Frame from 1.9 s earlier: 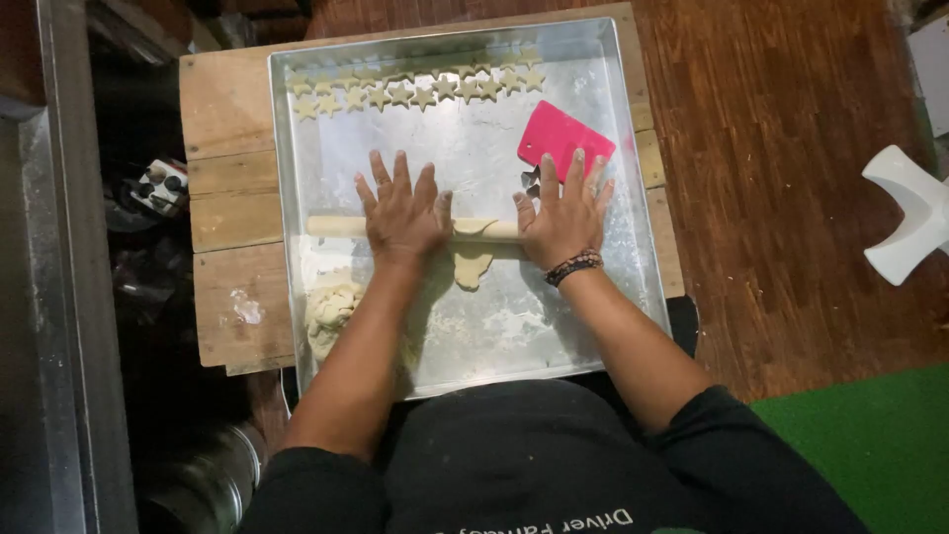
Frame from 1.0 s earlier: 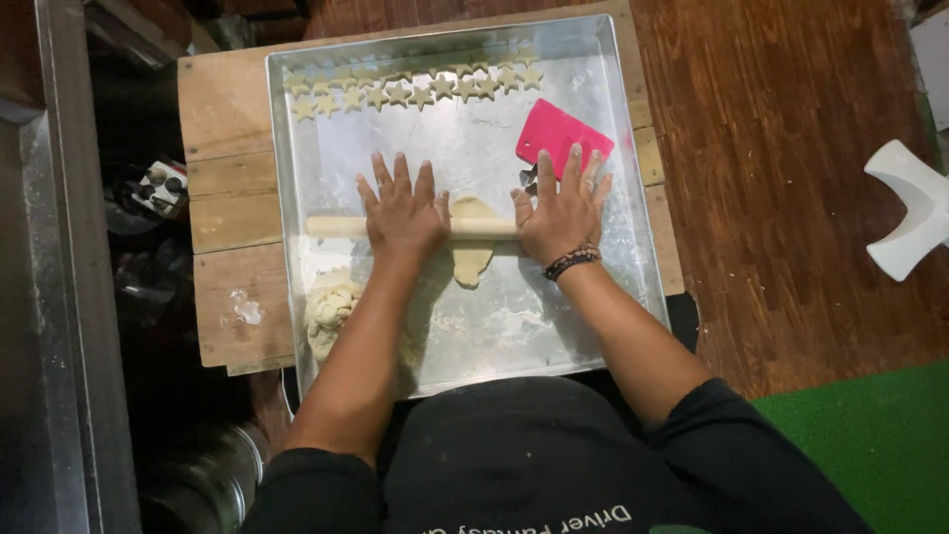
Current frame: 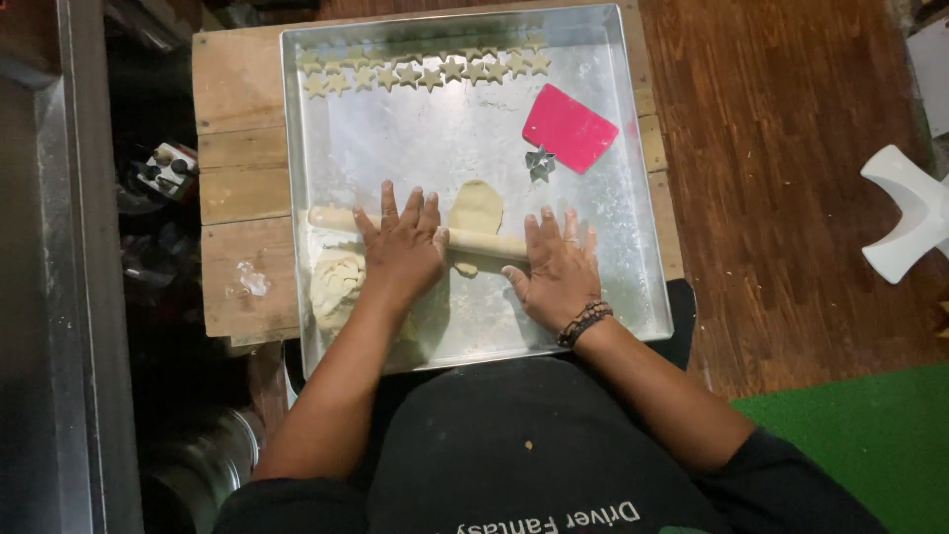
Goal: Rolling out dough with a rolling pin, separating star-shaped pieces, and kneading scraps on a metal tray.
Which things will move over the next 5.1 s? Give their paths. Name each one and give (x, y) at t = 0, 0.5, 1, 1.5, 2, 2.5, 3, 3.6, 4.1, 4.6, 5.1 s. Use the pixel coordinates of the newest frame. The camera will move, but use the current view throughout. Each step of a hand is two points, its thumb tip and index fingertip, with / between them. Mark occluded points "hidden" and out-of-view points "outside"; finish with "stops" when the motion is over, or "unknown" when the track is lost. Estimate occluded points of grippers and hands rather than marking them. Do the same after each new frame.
wooden rolling pin: (449, 239) (447, 255) (441, 273) (441, 264) (451, 234) (450, 208) (448, 185) (448, 171) (451, 168) (453, 188) (450, 210)
left hand: (445, 230)/(432, 199) (435, 263)/(427, 226) (424, 299)/(419, 258) (437, 280)/(424, 240) (457, 214)/(432, 182) (460, 159)/(440, 134) (452, 115)/(431, 86) (449, 87)/(429, 66) (450, 74)/(439, 61) (442, 119)/(426, 92) (445, 170)/(422, 147)
right hand: (505, 272)/(529, 218) (504, 314)/(525, 258) (513, 347)/(517, 298) (511, 323)/(531, 270) (516, 246)/(553, 197) (519, 177)/(558, 137) (525, 134)/(559, 101) (529, 104)/(552, 94) (533, 94)/(548, 106) (535, 140)/(557, 116) (523, 189)/(551, 151)

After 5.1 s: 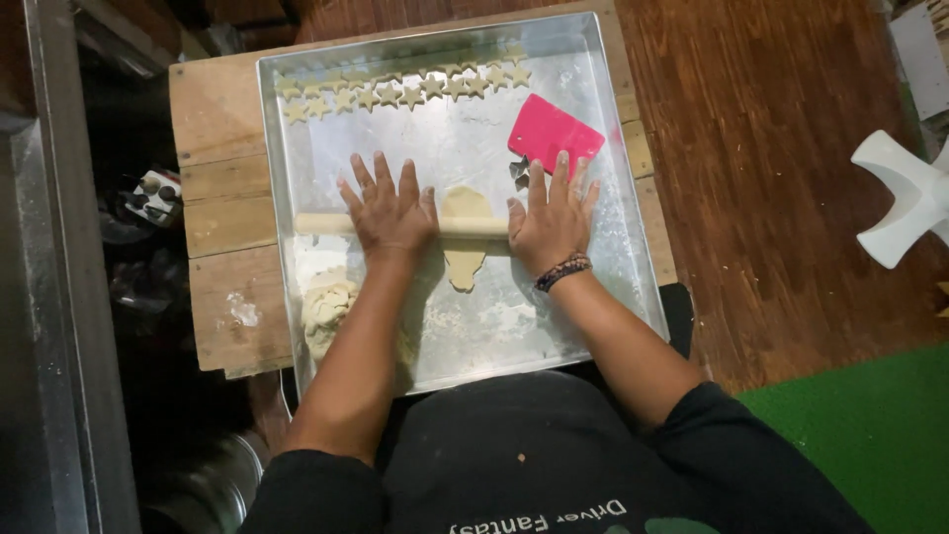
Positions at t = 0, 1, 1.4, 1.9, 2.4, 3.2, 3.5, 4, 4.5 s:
wooden rolling pin: (439, 225) (434, 270) (435, 294) (430, 285) stops
metal star cookie cutter: (520, 174) (520, 174) (521, 175) (460, 204) stops
left hand: (431, 186)/(407, 163) (415, 277)/(419, 267) (422, 290)/(425, 295) stops
right hand: (511, 200)/(537, 161) (534, 244)/(538, 216) (523, 186)/(523, 151) (458, 216)/(465, 176) (457, 219)/(464, 178) (454, 220)/(467, 174) (453, 220)/(467, 174) (454, 221)/(466, 177) (453, 229)/(474, 173)

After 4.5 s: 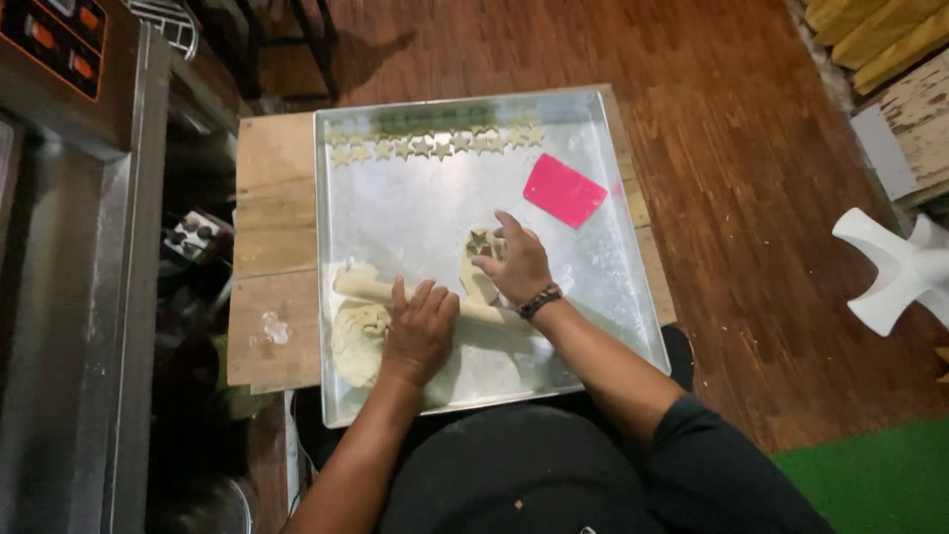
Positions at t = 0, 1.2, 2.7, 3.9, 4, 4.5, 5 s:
wooden rolling pin: (455, 307) (470, 233) (469, 240) (469, 244) (469, 246) (469, 249) (477, 316)
left hand: (448, 310)/(451, 310) (470, 242)/(458, 216) (488, 257)/(464, 223) (450, 277)/(458, 226) (454, 280)/(459, 230) (445, 256)/(451, 254) (460, 311)/(464, 313)
right hand: (476, 262)/(497, 213) (532, 211)/(543, 185) (532, 223)/(542, 200) (531, 221)/(545, 197) (528, 225)/(543, 201) (529, 229)/(544, 200) (491, 258)/(478, 221)

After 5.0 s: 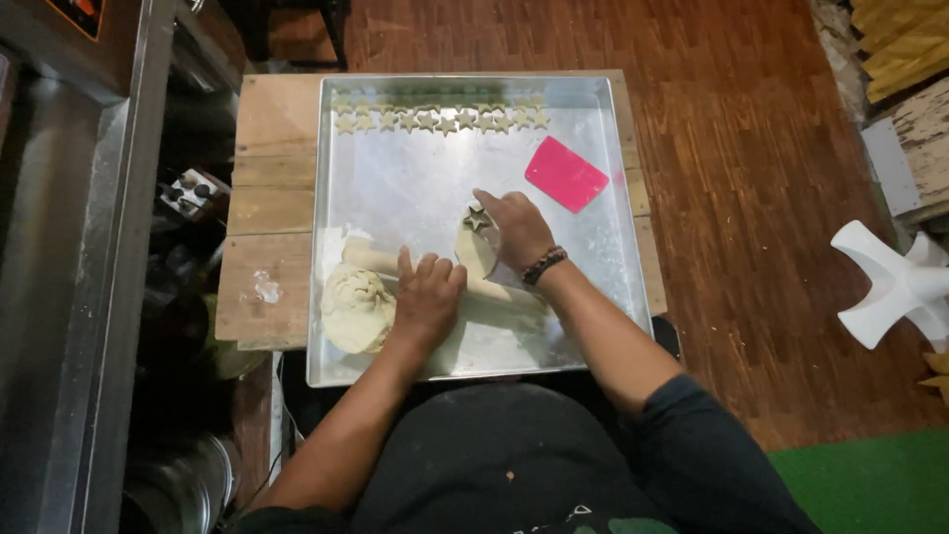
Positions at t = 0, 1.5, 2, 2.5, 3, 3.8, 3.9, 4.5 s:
wooden rolling pin: (469, 288) (466, 283) (465, 283) (465, 283) (465, 285) (465, 284) (466, 284) (461, 226)
metal star cookie cutter: (476, 218) (488, 236) stops
left hand: (453, 281)/(456, 284) (449, 289)/(457, 280) (447, 285)/(456, 280) (449, 286)/(457, 280) (448, 284)/(457, 279) (449, 284)/(456, 280) (449, 283)/(456, 280) (438, 233)/(452, 225)
right hand: (488, 232)/(477, 193) (494, 246)/(494, 195) (493, 243)/(498, 193) (503, 247)/(508, 195) (499, 246)/(505, 198) (521, 240)/(520, 192) (528, 241)/(525, 194) (527, 212)/(539, 195)

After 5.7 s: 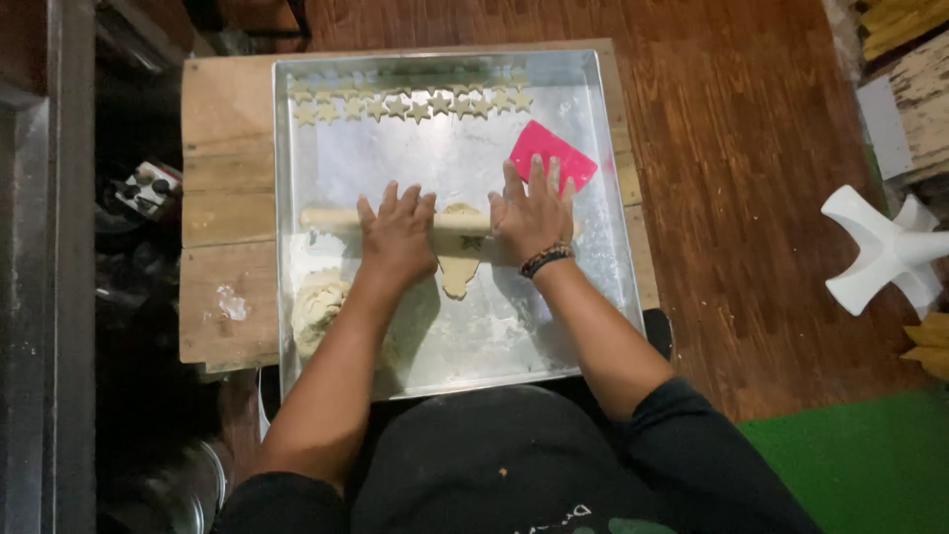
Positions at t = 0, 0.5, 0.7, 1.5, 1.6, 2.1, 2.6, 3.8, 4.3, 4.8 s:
wooden rolling pin: (440, 223) (437, 239) (437, 227) (443, 217) (442, 223) (440, 222) (434, 242) (442, 305) stops
left hand: (422, 253)/(431, 198) (420, 281)/(431, 223) (418, 254)/(431, 208) (427, 246)/(437, 200) (431, 259)/(434, 204) (423, 256)/(435, 202) (427, 284)/(432, 231) (442, 302)/(442, 305) stops
right hand: (493, 194)/(509, 160) (496, 218)/(506, 183) (492, 199)/(507, 167) (490, 189)/(513, 158) (494, 195)/(511, 162) (490, 196)/(513, 165) (490, 224)/(509, 185) (477, 252)/(477, 218) (485, 236)/(492, 196) (451, 254)/(458, 219)

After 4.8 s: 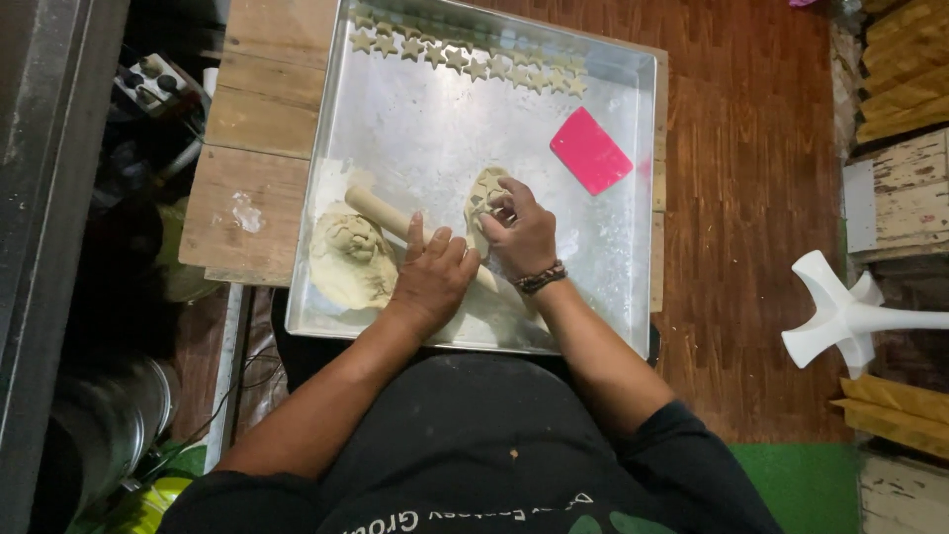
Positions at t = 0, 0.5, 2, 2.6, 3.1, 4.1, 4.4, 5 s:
wooden rolling pin: (463, 264) (461, 263) (464, 240) (475, 187) (468, 194) (468, 196) (467, 185) (475, 178)
left hand: (467, 264)/(468, 262) (468, 263)/(469, 260) (466, 248)/(472, 242) (453, 187)/(463, 186) (448, 207)/(466, 180) (450, 237)/(471, 183) (451, 216)/(470, 162) (454, 215)/(471, 165)
right hand: (484, 215)/(500, 181) (475, 226)/(519, 178) (535, 252)/(535, 244) (540, 169)/(548, 182) (526, 173)/(538, 178) (525, 190)/(546, 159) (522, 166)/(552, 135) (531, 165)/(556, 138)

